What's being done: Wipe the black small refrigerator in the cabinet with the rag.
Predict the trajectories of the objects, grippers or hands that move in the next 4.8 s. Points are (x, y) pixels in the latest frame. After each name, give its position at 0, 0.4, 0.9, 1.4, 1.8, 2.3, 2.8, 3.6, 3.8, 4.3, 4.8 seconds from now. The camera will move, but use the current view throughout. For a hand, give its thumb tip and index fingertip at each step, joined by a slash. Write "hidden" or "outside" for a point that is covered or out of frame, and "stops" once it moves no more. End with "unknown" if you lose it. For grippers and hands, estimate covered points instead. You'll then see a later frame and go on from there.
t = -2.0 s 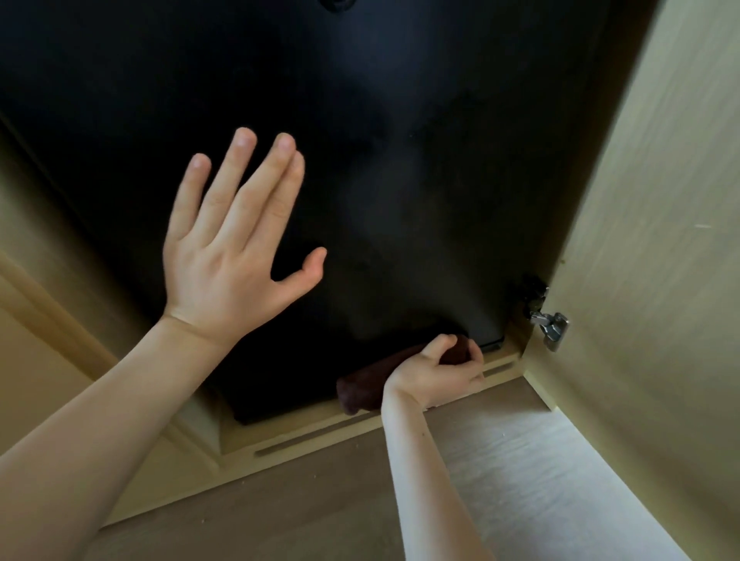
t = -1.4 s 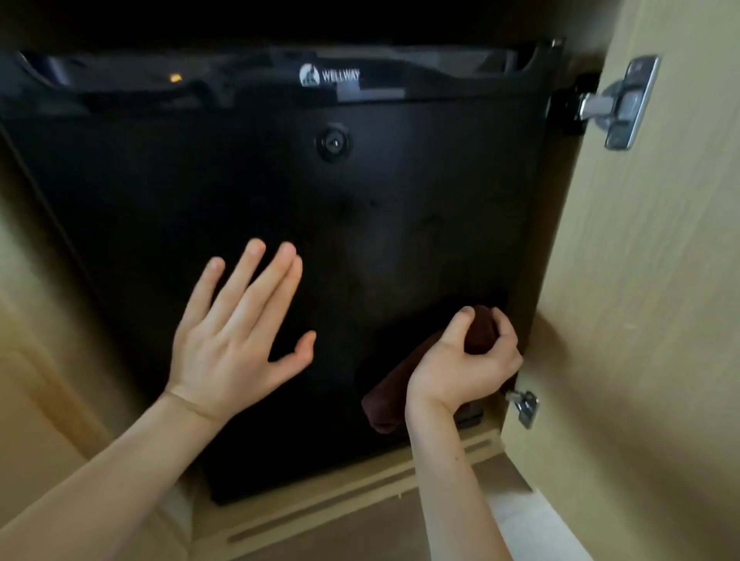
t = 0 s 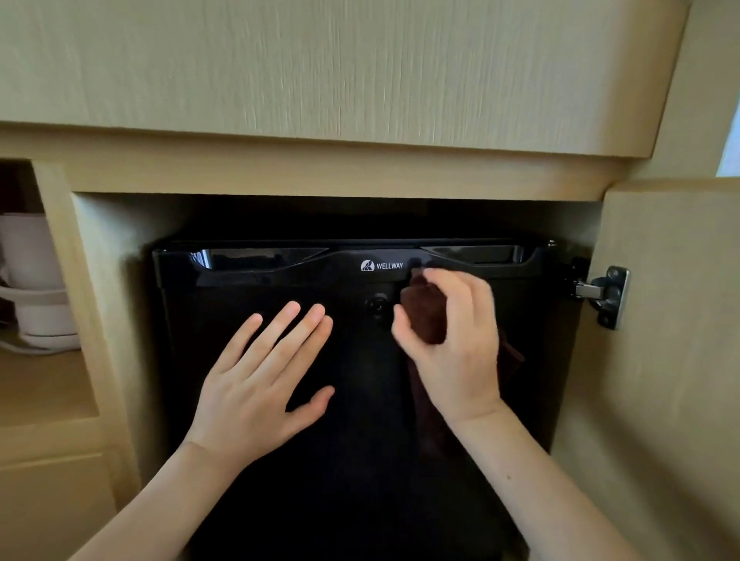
dark brown rag: (432, 335) (461, 330) (430, 312) (501, 331) (430, 328) (390, 320) (367, 368) (434, 436) (426, 519) outside hidden
left hand: (325, 372)/(318, 310) (326, 371)/(319, 309) (326, 376)/(323, 311) (323, 373)/(320, 311) (324, 375)/(321, 313) (257, 346)/(245, 290) (232, 345)/(217, 291) (294, 434)/(310, 386) (302, 463)/(307, 415) outside unknown
right hand: (409, 300)/(435, 271) (462, 277)/(492, 264) (349, 267)/(360, 247) (511, 267)/(528, 253) (346, 274)/(359, 252) (296, 287)/(299, 267) (277, 357)/(271, 338) (415, 412)/(429, 394) (413, 450)/(428, 438) outside unknown

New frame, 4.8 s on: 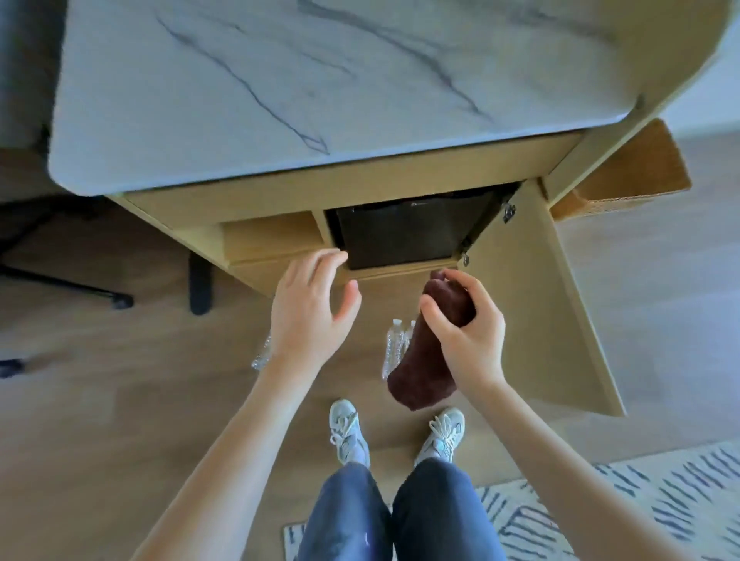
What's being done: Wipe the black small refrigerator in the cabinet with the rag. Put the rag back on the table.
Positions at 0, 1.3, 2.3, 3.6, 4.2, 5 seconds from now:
dark brown rag: (430, 345) (245, 525) outside outside outside outside
left hand: (350, 281)/(344, 260) outside outside outside outside outside
right hand: (425, 300)/(442, 276) outside outside outside outside outside

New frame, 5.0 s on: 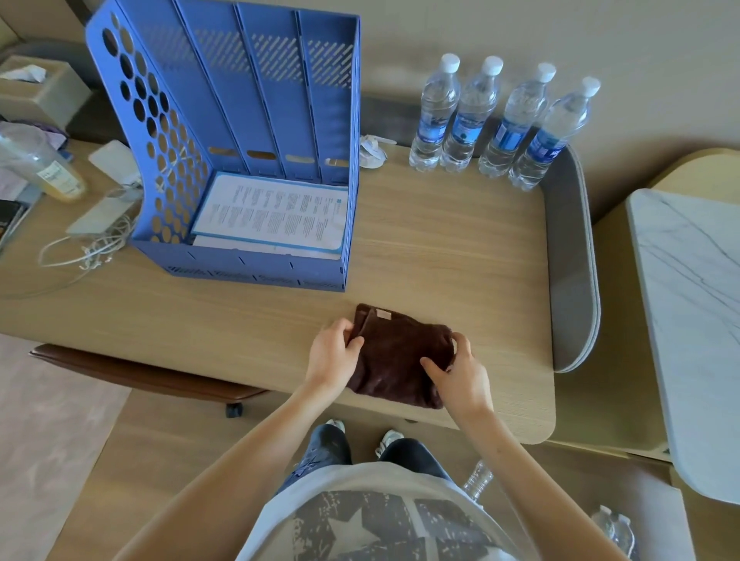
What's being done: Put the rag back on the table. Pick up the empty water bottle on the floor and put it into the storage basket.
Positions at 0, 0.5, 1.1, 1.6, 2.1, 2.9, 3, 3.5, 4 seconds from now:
dark brown rag: (399, 359) (393, 347) (309, 336) (291, 323) (282, 307) stops
left hand: (359, 336)/(352, 331) (365, 370)/(360, 335) (238, 368)/(232, 351) (220, 348)/(217, 336) (317, 352)/(321, 323) outside outside outside outside
right hand: (424, 358)/(450, 333) (383, 384)/(385, 341) (282, 363)/(286, 326) (273, 338)/(279, 310) (386, 380)/(415, 357) outside outside outside outside

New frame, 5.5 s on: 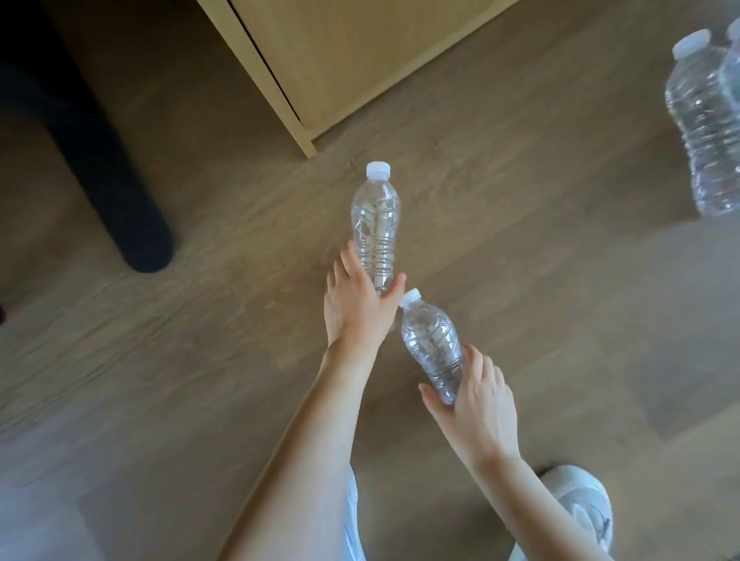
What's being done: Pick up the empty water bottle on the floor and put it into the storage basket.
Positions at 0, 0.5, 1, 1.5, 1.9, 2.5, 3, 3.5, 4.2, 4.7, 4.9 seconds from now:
empty clear plastic bottle: (376, 237) (368, 215) hidden hidden hidden hidden hidden hidden hidden hidden hidden
empty clear plastic bottle: (435, 347) (480, 315) hidden hidden hidden hidden hidden hidden hidden hidden hidden
left hand: (400, 278)/(351, 246) (393, 285)/(325, 234) unknown
right hand: (423, 391)/(462, 356) (459, 368)/(512, 342) unknown

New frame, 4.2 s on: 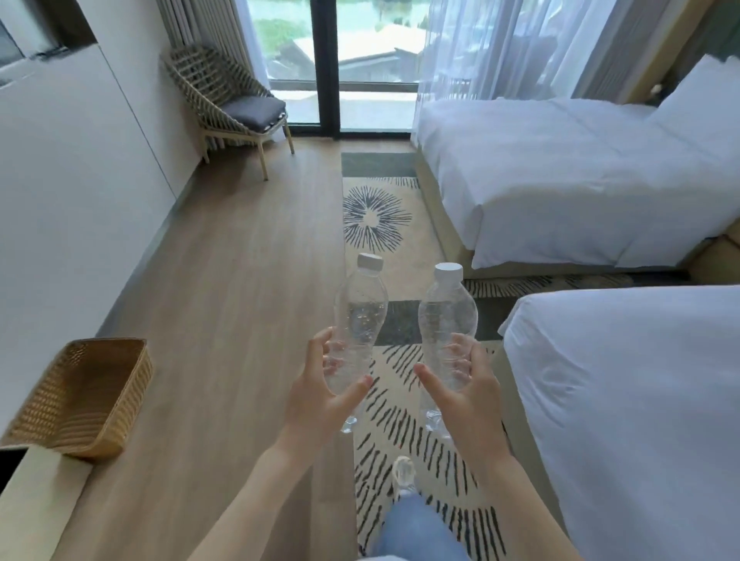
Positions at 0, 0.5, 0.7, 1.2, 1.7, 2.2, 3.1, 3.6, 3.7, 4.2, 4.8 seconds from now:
empty clear plastic bottle: (356, 338) (360, 181) (339, 161) (274, 91) (204, 89) (116, 143) outside (12, 371) (36, 386) (95, 420) (106, 429)
empty clear plastic bottle: (446, 345) (421, 179) (386, 155) (316, 89) (227, 76) (115, 111) outside outside outside (74, 410) (86, 425)
left hand: (374, 378)/(338, 328) (375, 200)/(348, 179) (351, 176)/(328, 159) (288, 99)/(267, 93) (223, 89)/(199, 88) (140, 140)/(114, 140) outside (11, 356)/(15, 371) (34, 371)/(40, 386) (91, 408)/(102, 422) (99, 416)/(114, 428)
right hand: (413, 367)/(443, 337) (407, 190)/(419, 180) (371, 165)/(384, 155) (308, 101)/(315, 89) (231, 88)/(230, 79) (130, 122)/(124, 116) outside outside (16, 368)/outside (86, 408)/(75, 413) (97, 419)/(79, 430)

